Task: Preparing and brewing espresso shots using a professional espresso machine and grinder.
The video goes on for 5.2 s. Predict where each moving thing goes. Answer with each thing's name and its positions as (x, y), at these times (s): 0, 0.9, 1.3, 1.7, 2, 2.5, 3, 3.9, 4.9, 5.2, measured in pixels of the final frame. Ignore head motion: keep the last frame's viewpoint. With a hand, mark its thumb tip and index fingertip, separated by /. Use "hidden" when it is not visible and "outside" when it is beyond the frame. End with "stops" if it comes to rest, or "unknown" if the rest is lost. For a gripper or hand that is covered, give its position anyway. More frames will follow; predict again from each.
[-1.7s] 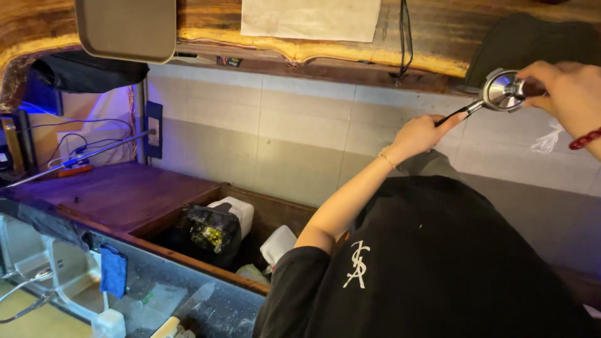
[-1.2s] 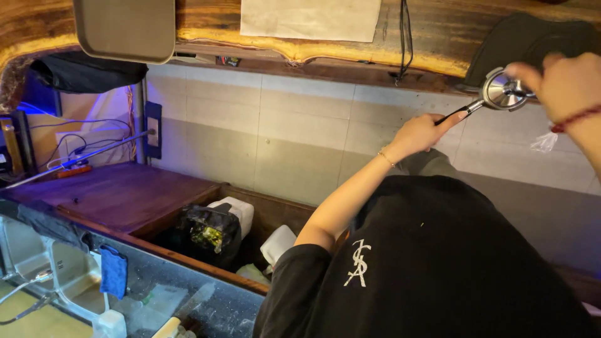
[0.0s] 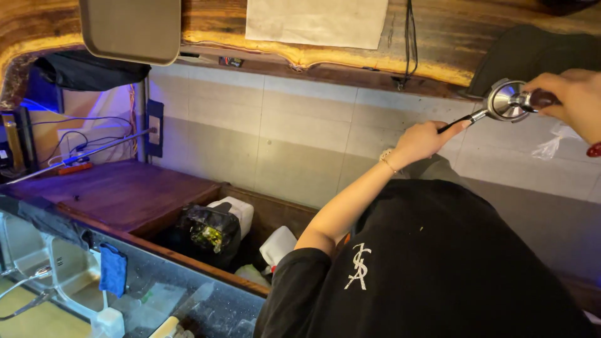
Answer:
steel coffee tamper: (522, 100) (517, 98) (519, 105) (512, 111) (507, 117) (512, 102) (546, 80) (565, 133) (498, 137) (522, 106)
left hand: (465, 125)/(447, 145) (464, 124)/(442, 147) (465, 128)/(444, 149) (462, 136)/(443, 149) (466, 139)/(450, 148) (463, 146)/(446, 134) (445, 139)/(440, 131) (446, 143)/(440, 136) (447, 139)/(440, 135) (447, 138)/(441, 131)
right hand: (529, 112)/(531, 85) (514, 115)/(515, 85) (524, 114)/(515, 92) (502, 83)/(507, 95) (503, 94)/(517, 123) (526, 71)/(518, 106) outside/(587, 95) outside/(567, 147) (508, 97)/(501, 133) (549, 65)/(529, 107)

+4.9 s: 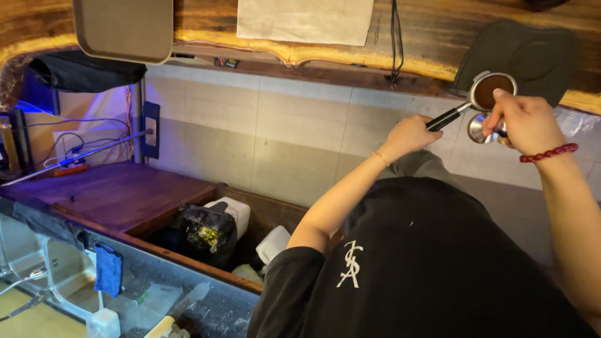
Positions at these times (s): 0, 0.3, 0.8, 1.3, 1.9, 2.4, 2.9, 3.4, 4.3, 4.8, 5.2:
black-handled portafilter with fresh coffee: (468, 106) (472, 107) (473, 106) (474, 106) (475, 106) (471, 108) (471, 111) (473, 111) (476, 127) (467, 104) (459, 103)
steel coffee tamper: (490, 131) (512, 100) (501, 93) (504, 95) (506, 94) (497, 98) (501, 99) (503, 100) (492, 121) (501, 49) (480, 41)
left hand: (442, 134)/(434, 131) (442, 134)/(436, 127) (443, 133)/(439, 126) (444, 135)/(438, 128) (445, 134)/(439, 129) (443, 136)/(437, 132) (442, 139)/(438, 132) (444, 139)/(438, 134) (442, 149)/(437, 146) (438, 130)/(431, 128) (438, 133)/(423, 137)
right hand: (499, 91)/(492, 127) (538, 59)/(520, 101) (497, 95)/(509, 74) (510, 96)/(544, 77) (511, 109)/(516, 80) (500, 91)/(541, 85) (497, 101)/(529, 81) (504, 112)/(527, 96) (497, 107)/(504, 122) (519, 1)/(506, 40) (528, 55)/(557, 32)

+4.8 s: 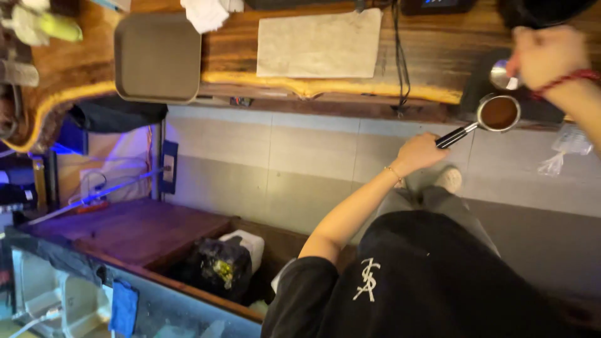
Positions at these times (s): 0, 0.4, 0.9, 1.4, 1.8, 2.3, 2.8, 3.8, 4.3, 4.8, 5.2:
black-handled portafilter with fresh coffee: (475, 126) (476, 126) outside hidden hidden hidden hidden hidden hidden hidden hidden
steel coffee tamper: (507, 73) (508, 102) stops
left hand: (448, 150)/(440, 149) (448, 153)/(434, 157) outside outside outside outside unknown
right hand: (521, 32)/(511, 66) (533, 79)/(559, 58) outside outside outside unknown

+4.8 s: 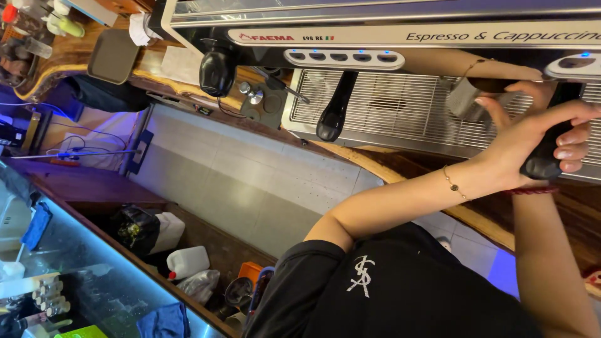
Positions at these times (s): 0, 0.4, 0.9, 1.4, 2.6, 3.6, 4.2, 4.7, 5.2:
black-handled portafilter with fresh coffee: (554, 131) (554, 141) (561, 142) (566, 129) hidden (535, 77) stops
small steel pitcher: (474, 96) (512, 100) (556, 81) stops
black-handled portafilter with spent coffee: (337, 104) (337, 104) (337, 104) (337, 104) (298, 50) outside outside outside outside
left hand: (481, 113)/(573, 111) (576, 122)/outside (567, 131)/(588, 133) (563, 150)/(585, 126) (301, 150)/(314, 145) (569, 271)/(567, 278) outside outside outside
right hand: (481, 111)/(513, 96) (578, 103)/(573, 93) (595, 154)/(595, 151) (564, 147)/(585, 160) (299, 41)/(306, 54) (551, 277)/(541, 298) outside outside outside

